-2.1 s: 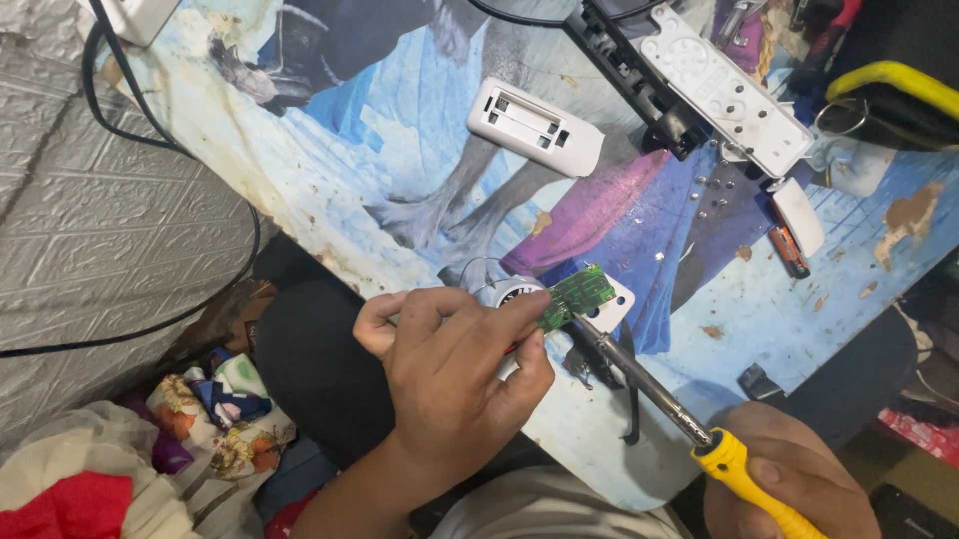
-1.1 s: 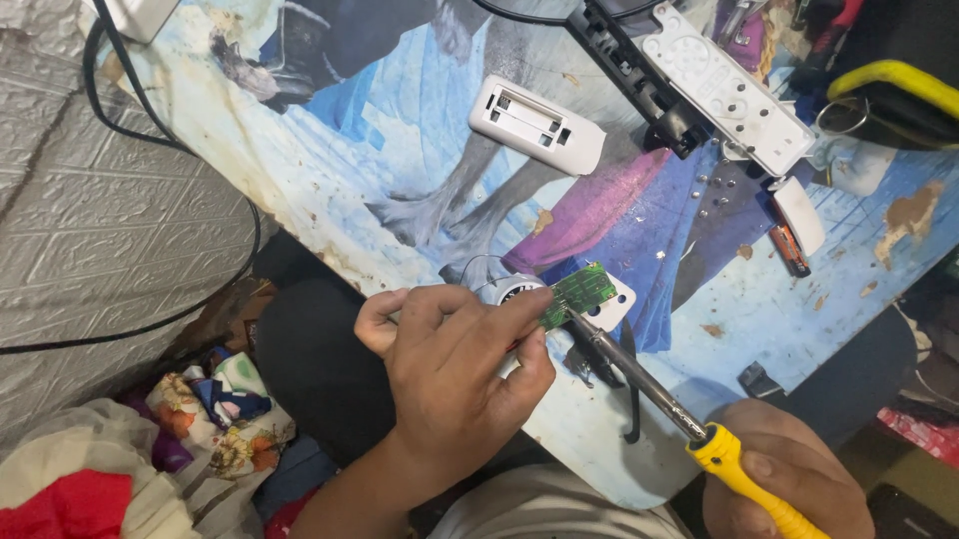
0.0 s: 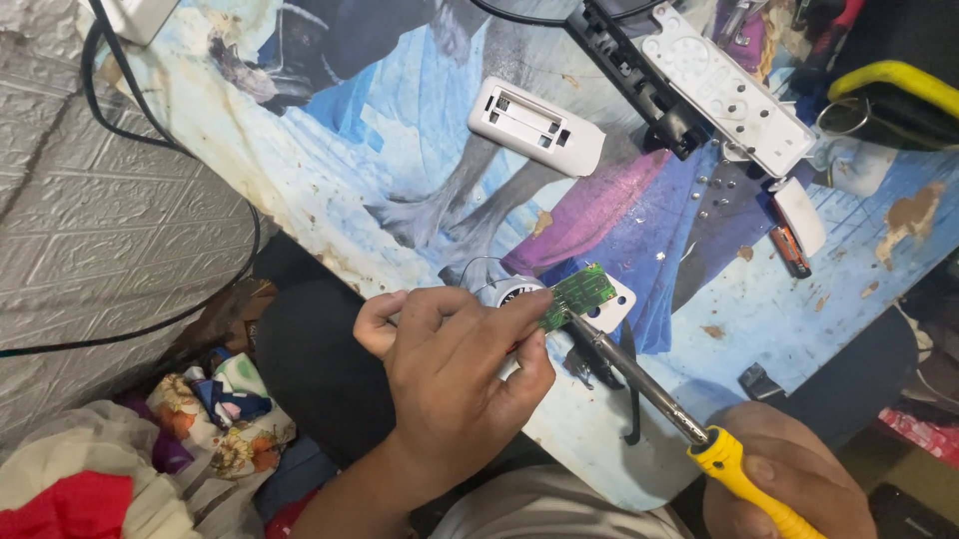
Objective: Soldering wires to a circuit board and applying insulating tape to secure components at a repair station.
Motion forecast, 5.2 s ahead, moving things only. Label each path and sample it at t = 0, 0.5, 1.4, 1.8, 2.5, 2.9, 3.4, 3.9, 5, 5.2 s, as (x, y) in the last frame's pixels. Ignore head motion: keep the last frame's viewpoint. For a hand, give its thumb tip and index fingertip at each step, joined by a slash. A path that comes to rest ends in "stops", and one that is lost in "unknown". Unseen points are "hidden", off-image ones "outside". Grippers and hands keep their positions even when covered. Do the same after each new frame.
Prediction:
yellow-handled soldering iron: (707, 445) (702, 442) (719, 443) (704, 441) (716, 440) (705, 439) (705, 440) (712, 439) (722, 439) (728, 438)
left hand: (523, 319)/(547, 302) (524, 319)/(546, 303) (524, 319)/(546, 301) (523, 317)/(547, 301) (526, 319)/(546, 301) (524, 318)/(548, 301) (523, 317)/(547, 301) (524, 316)/(547, 300) (536, 330)/(552, 309) (532, 341)/(543, 317)
right hand: (752, 454)/(718, 442) (750, 463)/(723, 446) (759, 440)/(749, 472) (753, 458)/(712, 435) (758, 440)/(739, 451) (748, 448)/(722, 454) (755, 468)/(735, 470) (752, 444)/(726, 455) (762, 438)/(733, 456) (764, 443)/(757, 504)

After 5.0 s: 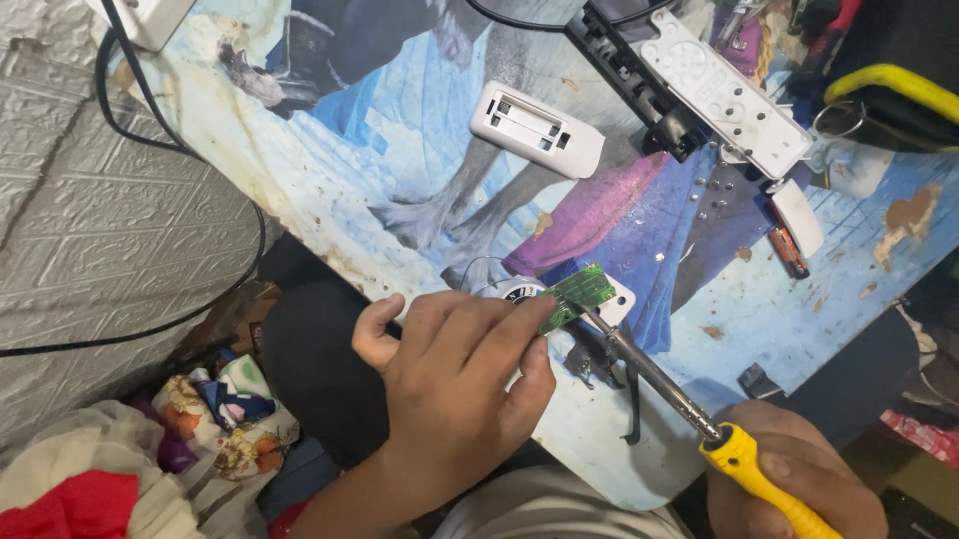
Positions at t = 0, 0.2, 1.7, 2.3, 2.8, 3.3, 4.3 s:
yellow-handled soldering iron: (721, 440) (726, 439) (740, 407) (321, 327) (286, 176) (278, 170) (284, 167)
thin red wire: hidden hidden (489, 368) (465, 389) stops
left hand: (534, 331)/(549, 310) (531, 342)/(541, 318) (544, 454)/(535, 437) (372, 399)/(384, 382) (302, 247)/(261, 213) (256, 232)/(241, 196) (362, 327)/(342, 281)
right hand: (760, 440)/(731, 458) (762, 444)/(755, 504) (729, 464)/(759, 445) (515, 499)/(490, 474) (685, 409)/(703, 365) (664, 405)/(680, 366) (638, 384)/(645, 347)

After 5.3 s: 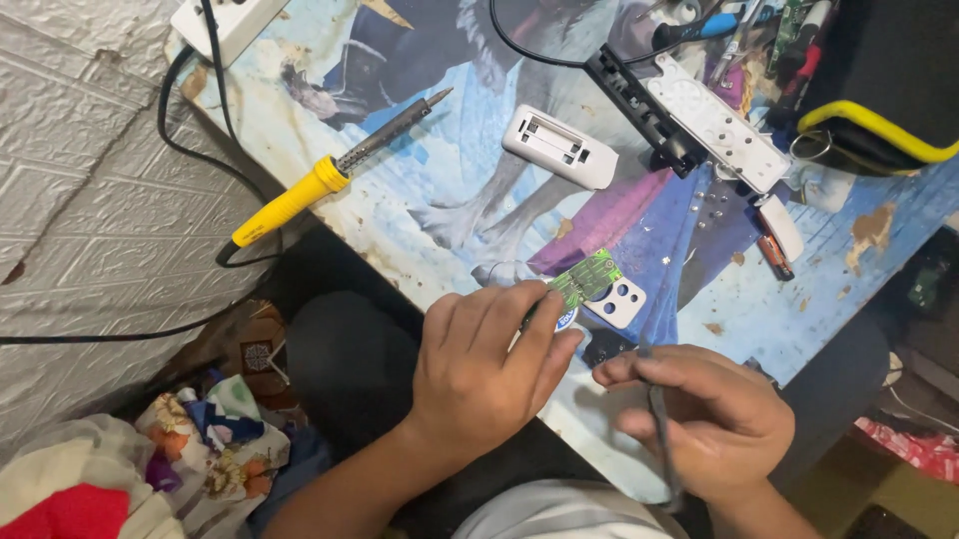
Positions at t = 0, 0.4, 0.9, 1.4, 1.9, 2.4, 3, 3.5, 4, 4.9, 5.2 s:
slim black hand tool: (661, 427) (647, 372) (636, 369) (634, 370) (633, 372) (626, 382) (638, 380) (676, 352) (669, 352) (646, 341) (649, 340)
thin red wire: (516, 415) (524, 432) (521, 434) (521, 436) (520, 438) hidden hidden hidden hidden hidden hidden
left hand: (580, 330)/(558, 303) (580, 327)/(557, 302) (576, 325)/(556, 300) (572, 325)/(557, 297) (572, 324)/(558, 297) (572, 323)/(557, 301) (574, 326)/(556, 302) (564, 326)/(559, 313) (565, 313)/(562, 310) (566, 320)/(556, 314) (573, 324)/(560, 319)
right hand: (629, 419)/(646, 358) (613, 349)/(619, 324) (589, 332)/(602, 325) (587, 334)/(604, 330) (585, 334)/(602, 331) (584, 340)/(598, 330) (598, 344)/(610, 331) (615, 297)/(626, 294) (592, 315)/(622, 300) (585, 323)/(617, 321) (587, 321)/(620, 320)

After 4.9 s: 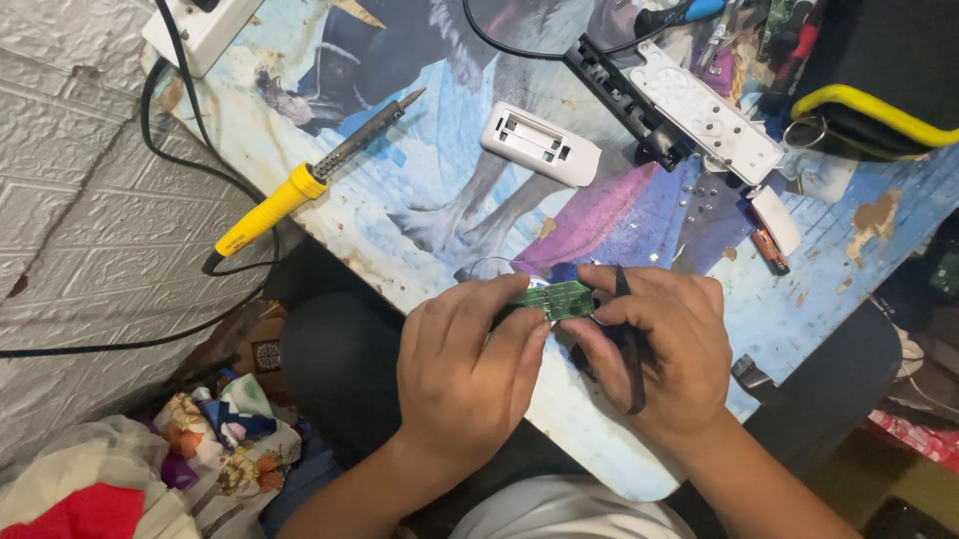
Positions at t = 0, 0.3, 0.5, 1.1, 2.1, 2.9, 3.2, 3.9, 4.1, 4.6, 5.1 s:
slim black hand tool: (629, 341) (633, 340) (633, 340) (651, 390) (669, 441) (663, 419) (664, 370) (639, 355) stops
left hand: (542, 324)/(534, 316) (550, 327)/(539, 321) (532, 324)/(530, 316) (518, 364)/(526, 353) (551, 412)/(549, 415) (524, 358)/(512, 359) (537, 362)/(528, 360) (536, 358)/(530, 354) stops
right hand: (569, 324)/(601, 321) (570, 322)/(604, 320) (569, 320)/(606, 319) (579, 368)/(610, 373) (594, 415)/(644, 425) (632, 394)/(629, 372) (607, 357)/(633, 333) (573, 340)/(596, 332) (572, 335)/(592, 328) stops

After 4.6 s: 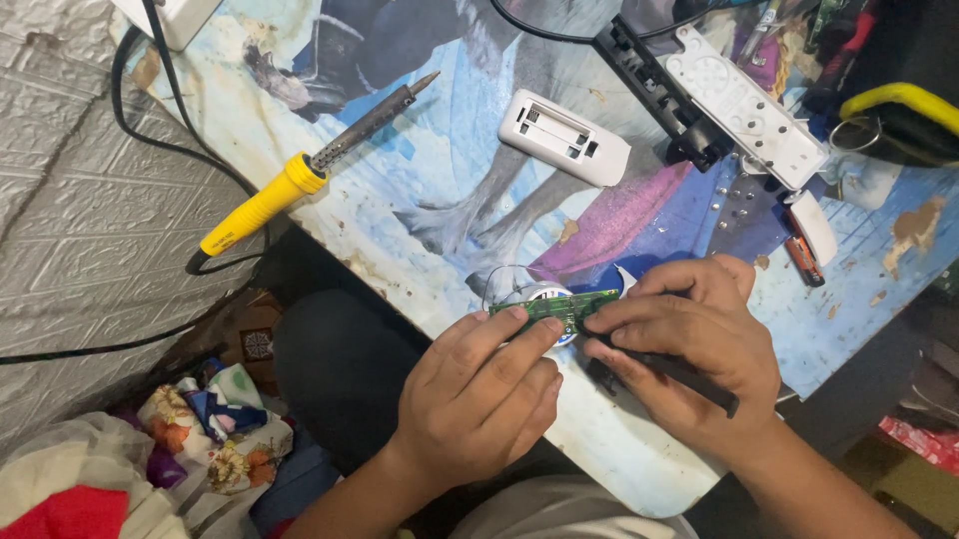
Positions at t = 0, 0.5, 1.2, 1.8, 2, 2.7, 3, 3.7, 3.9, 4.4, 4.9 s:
slim black hand tool: (664, 367) (666, 368) (721, 387) (643, 408) stops
right hand: (588, 348)/(616, 346) (589, 347)/(619, 345) (631, 352)/(645, 344) (594, 375)/(609, 362) (592, 369)/(606, 361) (590, 359)/(605, 358) stops

